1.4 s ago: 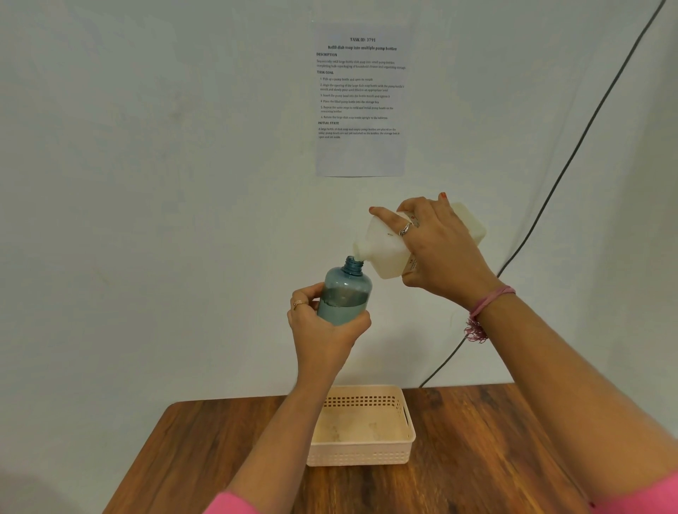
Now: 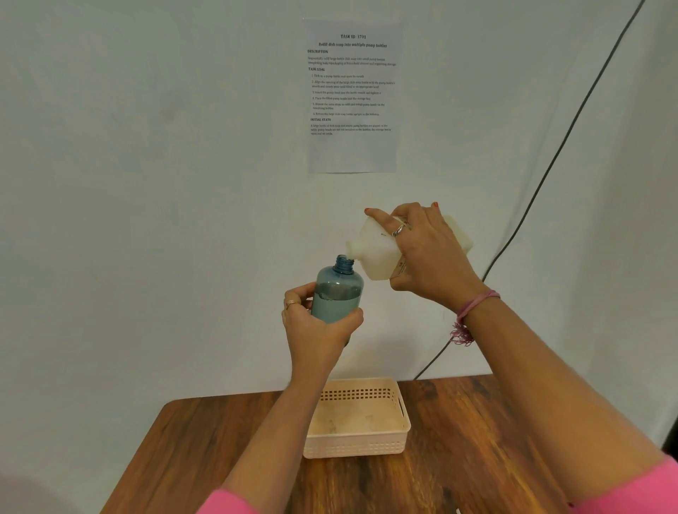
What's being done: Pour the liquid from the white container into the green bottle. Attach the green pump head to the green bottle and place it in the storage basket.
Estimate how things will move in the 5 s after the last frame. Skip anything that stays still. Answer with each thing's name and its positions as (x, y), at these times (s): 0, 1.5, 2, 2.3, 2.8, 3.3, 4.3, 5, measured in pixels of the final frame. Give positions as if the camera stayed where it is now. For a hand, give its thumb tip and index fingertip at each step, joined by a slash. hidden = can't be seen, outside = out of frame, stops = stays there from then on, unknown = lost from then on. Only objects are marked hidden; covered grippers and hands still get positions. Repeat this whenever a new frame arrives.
green bottle: (337, 295) outside outside outside outside stops
white square container: (400, 244) (447, 417) (472, 447) (496, 467) outside outside outside outside
green pump head with yellow tube: hidden outside outside outside outside outside outside (381, 487)
left hand: (365, 316)/(322, 286) outside outside outside outside outside outside outside
right hand: (395, 275)/(376, 208) (419, 437)/(451, 375) (448, 468)/(477, 409) (473, 488)/(500, 430) outside/(575, 503) outside outside (359, 497)/(369, 474)

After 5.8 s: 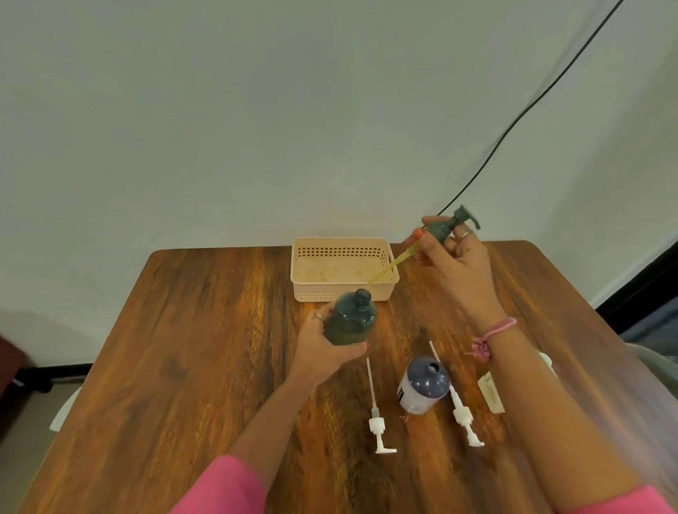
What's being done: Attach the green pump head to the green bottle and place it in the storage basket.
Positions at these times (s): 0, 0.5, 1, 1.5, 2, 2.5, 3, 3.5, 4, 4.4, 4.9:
green bottle: (350, 319) (403, 235) (453, 190) (477, 175) (475, 167) (466, 172) (465, 175) (465, 181) (469, 174) (463, 175) (458, 181)
green pump head with yellow tube: (436, 232) (517, 102) (516, 84) (507, 108) (506, 100) (497, 105) (494, 104) (485, 118) (491, 113) (493, 113) (482, 119)
left hand: (370, 345)/(345, 303) (427, 262)/(397, 225) (481, 214)/(441, 173) (507, 192)/(460, 156) (506, 186)/(461, 147) (495, 188)/(449, 153) (493, 192)/(446, 156) (494, 194)/(448, 159) (496, 192)/(449, 158) (491, 194)/(445, 161) (485, 197)/(441, 167)
right hand: (423, 231)/(424, 218) (509, 97)/(503, 82) (510, 87)/(502, 74) (495, 121)/(487, 109) (514, 113)/(503, 95) (506, 110)/(487, 100) (491, 117)/(489, 107) (469, 139)/(463, 119) (492, 129)/(471, 116) (498, 129)/(472, 120) (471, 134)/(468, 129)

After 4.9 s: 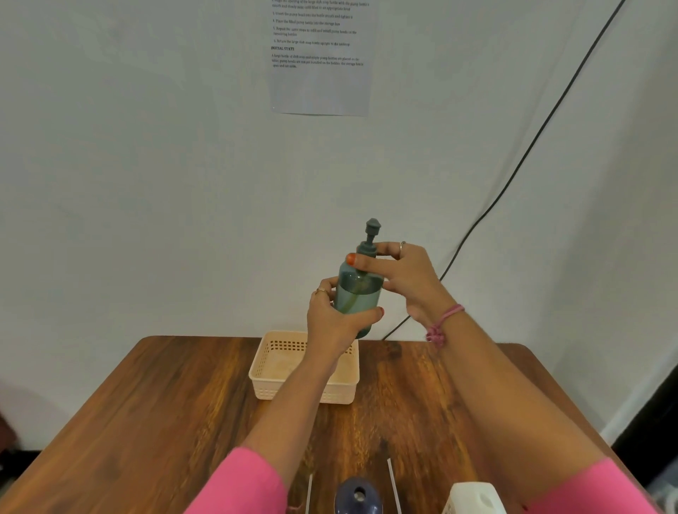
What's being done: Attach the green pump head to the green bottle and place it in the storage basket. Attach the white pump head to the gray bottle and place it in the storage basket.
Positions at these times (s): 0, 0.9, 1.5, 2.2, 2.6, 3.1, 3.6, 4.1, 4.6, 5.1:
green bottle: (358, 293) (324, 301) (285, 308) (279, 357) stops
green pump head with yellow tube: (369, 243) (333, 253) (291, 276) (283, 333) (280, 338) stops
gray bottle with dark top: (358, 498) (358, 498) (358, 498) (358, 498) (358, 498) (358, 498) (358, 498) (358, 498) (356, 488) (363, 389)
white pump head with short tube: (309, 495) (309, 495) (309, 495) (309, 495) (309, 495) (309, 495) (309, 495) (345, 441) (395, 354) (421, 253)
left hand: (384, 308)/(347, 279) (342, 322)/(321, 288) (253, 339)/(243, 315) (217, 359)/(219, 351) (220, 364)/(222, 353) (228, 399)/(232, 386) (260, 455)/(265, 440) outside/(311, 477) outside/(349, 457) (385, 406)/(356, 360)
right hand: (349, 257)/(356, 250) (306, 271)/(317, 256) (263, 306)/(294, 286) (262, 354)/(287, 341) (259, 365)/(288, 347) (282, 437)/(278, 424) outside (343, 454)/(335, 430) (394, 358)/(389, 340) (427, 256)/(417, 242)

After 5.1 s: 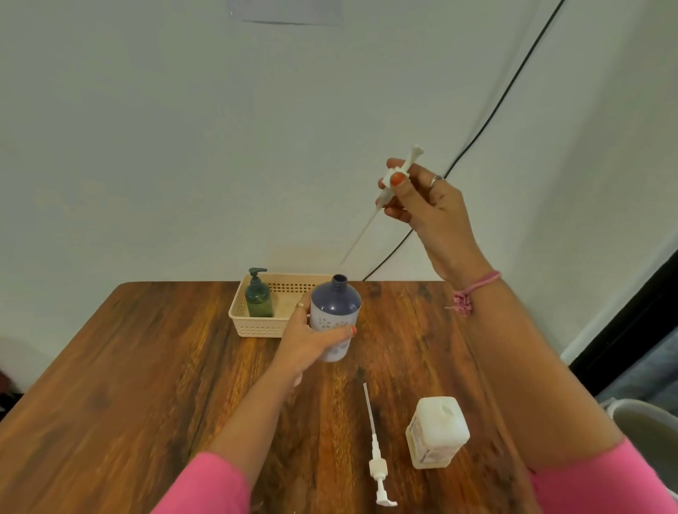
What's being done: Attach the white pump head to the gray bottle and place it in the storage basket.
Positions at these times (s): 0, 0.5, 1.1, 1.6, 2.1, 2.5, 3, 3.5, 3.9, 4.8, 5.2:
gray bottle with dark top: (335, 318) (343, 283) (353, 270) (346, 271) (322, 262) (306, 257) (291, 260) (287, 260) (287, 269) (305, 298) (307, 301)
white pump head with short tube: (394, 180) (356, 213) (367, 218) (365, 220) (337, 214) (322, 210) (306, 212) (299, 221) (297, 233) (309, 277) (310, 281)
left hand: (355, 333)/(328, 292) (364, 293)/(335, 253) (376, 283)/(347, 238) (370, 282)/(343, 242) (346, 273)/(315, 232) (325, 268)/(297, 225) (312, 267)/(281, 231) (304, 267)/(279, 236) (297, 288)/(277, 252) (242, 324)/(244, 321) (248, 328)/(252, 324)
right hand: (395, 176)/(387, 163) (350, 224)/(346, 208) (355, 234)/(352, 217) (337, 239)/(349, 227) (317, 227)/(321, 210) (305, 219)/(304, 204) (286, 219)/(283, 214) (271, 239)/(302, 214) (269, 267)/(295, 235) (291, 300)/(312, 281) (300, 301)/(319, 284)

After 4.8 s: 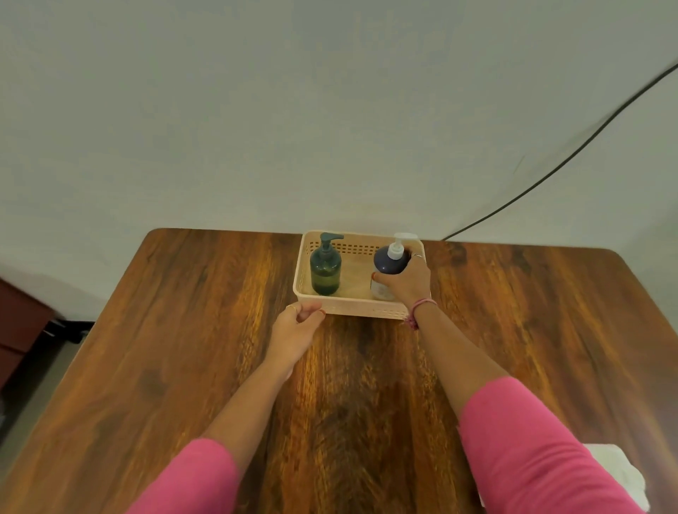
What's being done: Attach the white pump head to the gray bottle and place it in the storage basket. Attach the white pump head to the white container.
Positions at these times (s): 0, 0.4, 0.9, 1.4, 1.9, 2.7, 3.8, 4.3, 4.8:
white square container: (617, 474) (617, 474) (617, 474) (617, 474) (627, 510) (643, 513) outside outside outside
white pump head with long tube: (491, 494) (491, 494) (491, 494) outside outside outside outside outside outside
left hand: (320, 311)/(319, 305) (328, 318)/(331, 312) (388, 387)/(392, 380) (477, 432)/(482, 423) outside/(531, 430) (614, 505)/(565, 423) outside/(620, 380) outside/(664, 401) outside/(650, 377)
right hand: (373, 276)/(399, 250) (388, 280)/(409, 256) (486, 466)/(463, 443) outside outside outside outside outside outside

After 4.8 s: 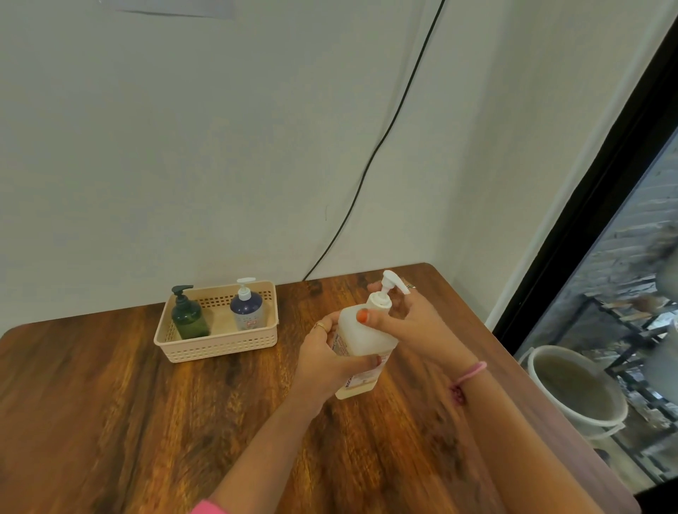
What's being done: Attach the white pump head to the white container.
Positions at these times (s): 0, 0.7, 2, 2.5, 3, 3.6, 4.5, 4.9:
white pump head with long tube: (381, 297) (383, 291) (386, 285) stops
right hand: (362, 316)/(365, 291) (360, 312)/(373, 283) (386, 303)/(375, 279) (375, 308)/(380, 281) (369, 306)/(379, 277) (377, 306)/(372, 276) (373, 306)/(372, 277) (375, 304)/(371, 282)

